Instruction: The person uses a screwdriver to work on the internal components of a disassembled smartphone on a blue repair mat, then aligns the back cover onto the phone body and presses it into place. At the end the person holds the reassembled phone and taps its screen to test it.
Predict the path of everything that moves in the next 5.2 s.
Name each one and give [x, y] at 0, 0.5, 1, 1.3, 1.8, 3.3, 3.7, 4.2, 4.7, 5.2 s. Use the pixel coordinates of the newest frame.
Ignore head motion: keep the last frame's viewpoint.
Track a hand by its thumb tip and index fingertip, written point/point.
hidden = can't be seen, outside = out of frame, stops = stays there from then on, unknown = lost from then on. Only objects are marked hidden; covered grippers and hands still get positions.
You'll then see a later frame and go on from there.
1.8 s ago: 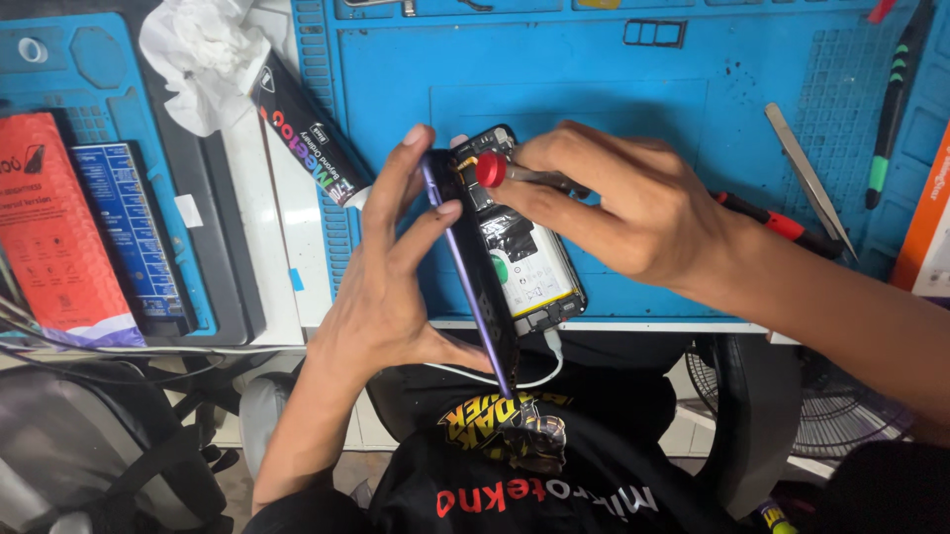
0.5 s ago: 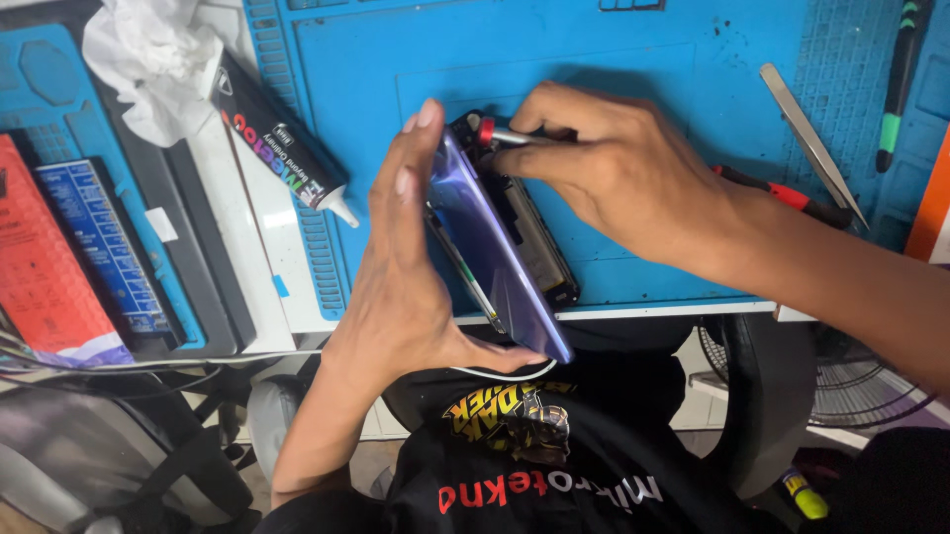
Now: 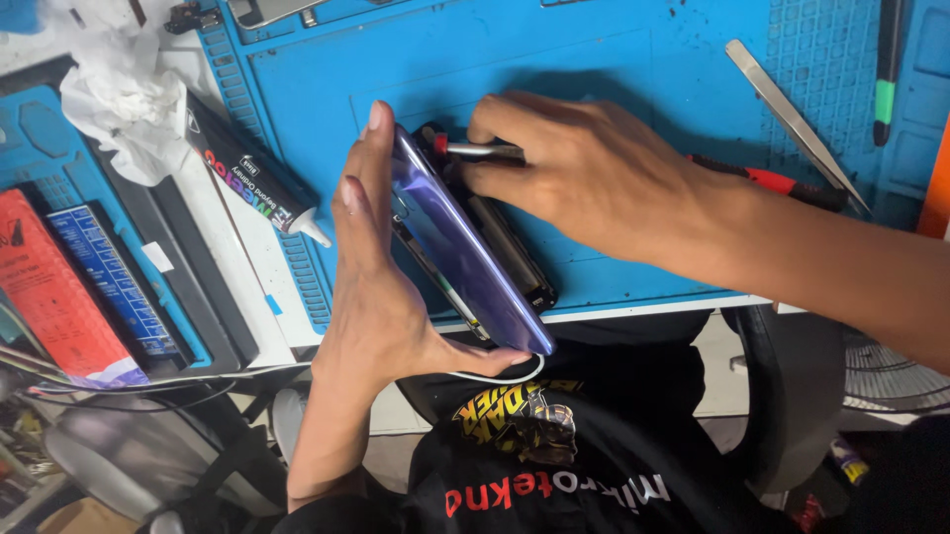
purple phone back cover: [463, 245] [476, 240] [490, 249] [488, 248] [457, 268] [496, 250] [495, 246] [481, 249] [473, 257] [464, 259]
silver screwdriver with red cap: [472, 150] [467, 130] [476, 119] [485, 113] [498, 109] [501, 114] [503, 118] [502, 123] [502, 109] [509, 110]
left hand: [536, 352]/[337, 183] [526, 353]/[355, 166] [536, 347]/[387, 162] [530, 342]/[385, 148] [525, 359]/[351, 181] [546, 344]/[392, 172] [545, 342]/[385, 170] [539, 349]/[347, 168] [538, 351]/[338, 181] [534, 352]/[320, 192]
right hand: [513, 185]/[476, 171] [504, 167]/[463, 150] [507, 162]/[469, 151] [498, 159]/[471, 146] [520, 152]/[479, 145] [525, 157]/[487, 157] [543, 158]/[495, 158] [541, 152]/[487, 166] [535, 141]/[475, 166] [533, 143]/[475, 168]

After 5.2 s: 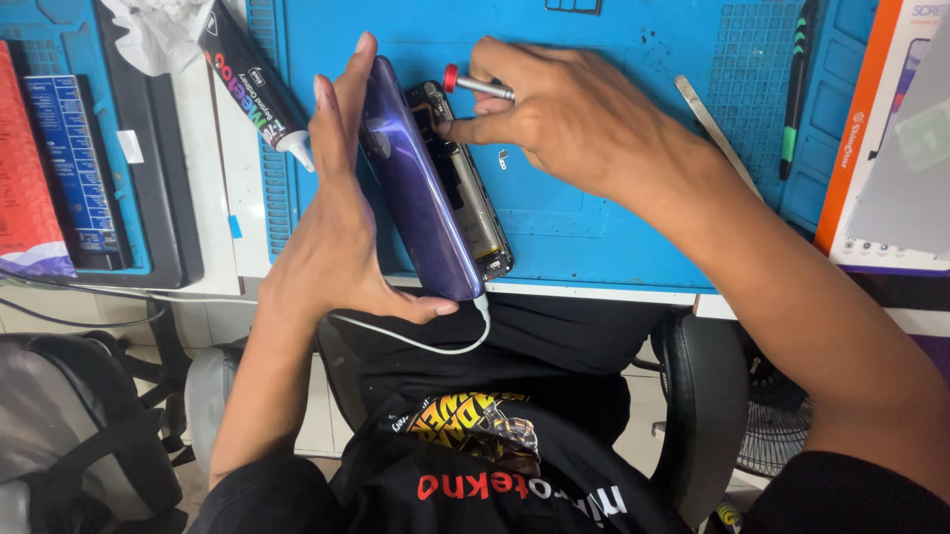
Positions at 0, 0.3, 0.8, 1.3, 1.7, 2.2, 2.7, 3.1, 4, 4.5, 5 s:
purple phone back cover: [420, 184] [418, 184] [406, 191] [412, 192] [430, 200] [457, 186] [460, 163] [462, 142] [446, 137] [421, 151] [404, 148]
opened phone body with exposed battery: [468, 190] [468, 190] [468, 190] [468, 190] [468, 190] [468, 190] [468, 190] [429, 194] [419, 199] [404, 206] [395, 192]
silver screwdriver with red cap: [484, 88] [483, 84] [536, 49] [560, 36] [575, 75] [592, 50] stops
left hand: [468, 307]/[308, 63] [468, 306]/[311, 70] [463, 307]/[315, 84] [450, 306]/[357, 66] [457, 304]/[418, 69] [485, 287]/[489, 26] [517, 249]/outside [394, 249]/[336, 19] [384, 254]/outside [386, 263]/[264, 43] [374, 260]/[250, 41]
right hand: [500, 125]/[446, 131] [491, 123]/[447, 129] [518, 123]/[512, 100] [532, 67]/[513, 41] [555, 105]/[526, 35] [536, 182]/[523, 136] [499, 254]/[514, 217] [523, 252]/[531, 228] [528, 237]/[542, 209] [519, 226]/[528, 197] [505, 236]/[514, 205]

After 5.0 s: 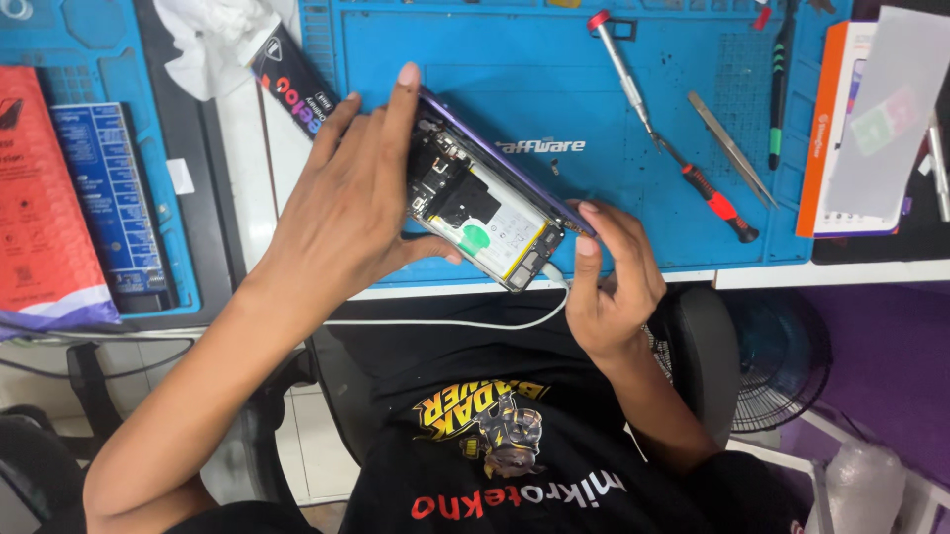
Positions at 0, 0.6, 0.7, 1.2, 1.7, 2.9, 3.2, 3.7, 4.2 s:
purple phone back cover: [502, 160] [518, 146] [517, 145] [518, 142] [516, 145] [509, 154] [505, 153] [471, 135] [481, 143]
red and black screwdriver: [712, 197] [704, 169] [704, 167] hidden hidden [677, 138] stops
tiny metal bracket: [554, 169] [554, 169] [554, 169] [554, 169] [554, 169] [556, 169] [537, 179] [490, 203] [481, 203]
left hand: [461, 266]/[401, 67] [472, 187]/[466, 73] [472, 189]/[465, 74] [469, 188]/[466, 75] [468, 192]/[461, 79] [407, 162]/[452, 82] [392, 177]/[449, 84] [405, 173]/[440, 86] [422, 161]/[446, 80]
right hand: [585, 233]/[592, 205] [667, 150]/[679, 137] [668, 143]/[674, 128] [674, 130]/[681, 136] [675, 131]/[685, 124] [571, 168]/[565, 161] [596, 144]/[593, 134] [503, 194]/[492, 176] [481, 204]/[486, 191]

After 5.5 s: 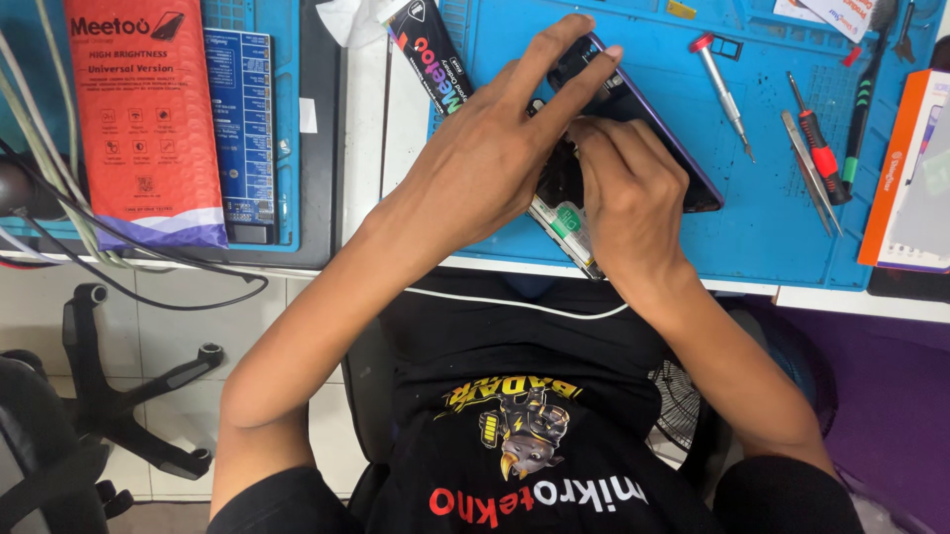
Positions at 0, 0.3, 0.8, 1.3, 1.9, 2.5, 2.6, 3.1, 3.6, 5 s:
left hand: [531, 135]/[601, 61] [530, 133]/[599, 59] [527, 132]/[601, 59] [533, 134]/[601, 60] [531, 133]/[600, 60] [532, 132]/[599, 60] [534, 131]/[601, 60] [534, 131]/[600, 60] [540, 128]/[602, 57] [556, 125]/[600, 61]
right hand: [586, 143]/[578, 124] [582, 147]/[572, 126] [585, 155]/[567, 132] [588, 173]/[567, 136] [602, 198]/[566, 137] [597, 193]/[566, 134] [593, 189]/[565, 134] [583, 157]/[573, 132] [577, 136]/[577, 129] [587, 156]/[570, 130]

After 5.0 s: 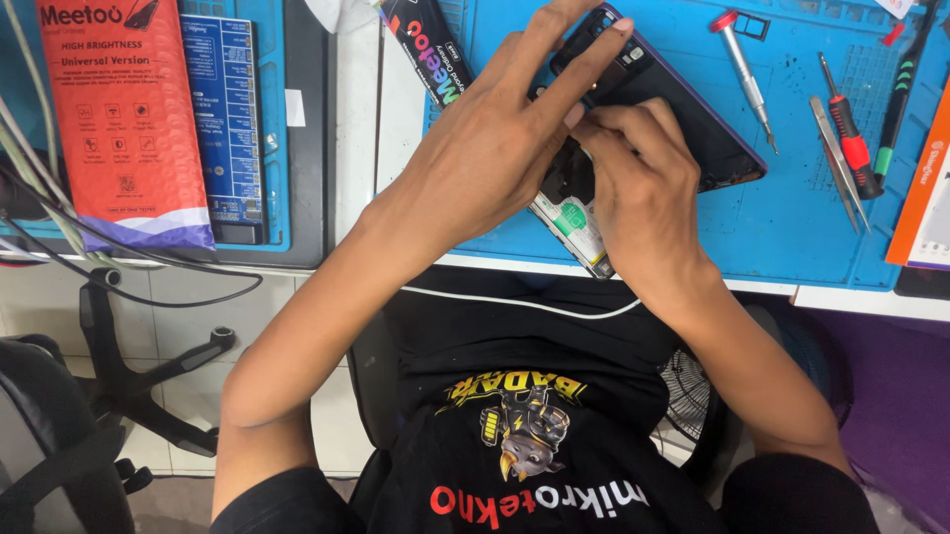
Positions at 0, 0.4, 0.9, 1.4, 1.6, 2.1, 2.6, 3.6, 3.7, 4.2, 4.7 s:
purple phone back cover: [668, 98] [667, 100] [674, 92] [678, 94] [675, 94] [673, 95] [676, 88] [673, 79] stops
left hand: [560, 112]/[607, 42] [558, 113]/[606, 42] [545, 113]/[604, 38] [544, 112]/[597, 42] [545, 110]/[596, 41] [545, 110]/[608, 34] [547, 92]/[597, 28] [561, 86]/[598, 17] [561, 86]/[598, 17] [552, 89]/[599, 21] [552, 80]/[590, 26]
right hand: [594, 145]/[574, 117] [604, 149]/[579, 118] [583, 139]/[578, 124] [595, 140]/[572, 117] [615, 161]/[571, 123] [617, 177]/[575, 119] [616, 157]/[580, 117] [613, 146]/[578, 120] [612, 154]/[572, 123] [611, 150]/[585, 126] [608, 160]/[583, 122]

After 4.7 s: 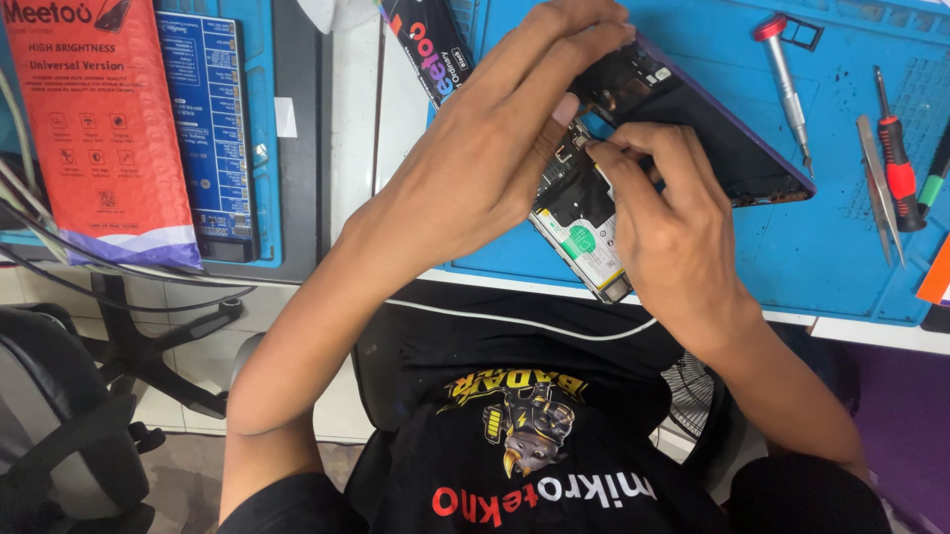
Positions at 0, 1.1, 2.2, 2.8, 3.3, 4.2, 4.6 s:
purple phone back cover: [696, 119] [699, 125] [669, 151] [668, 157] [663, 144] [650, 118] [647, 116]
silver screwdriver with red cap: [788, 93] [788, 93] [785, 94] [794, 96] [874, 158] [698, 173] [693, 171]
left hand: [564, 104]/[609, 50] [574, 158]/[584, 141] [536, 175]/[575, 149] [540, 172]/[583, 146] [551, 167]/[559, 152] [554, 162]/[564, 146] [557, 165]/[573, 144]
right hand: [621, 181]/[596, 142] [626, 199]/[599, 151] [821, 150]/[852, 110] [825, 126]/[846, 75] [810, 207]/outside [667, 179]/[776, 187] [659, 180]/[767, 184]

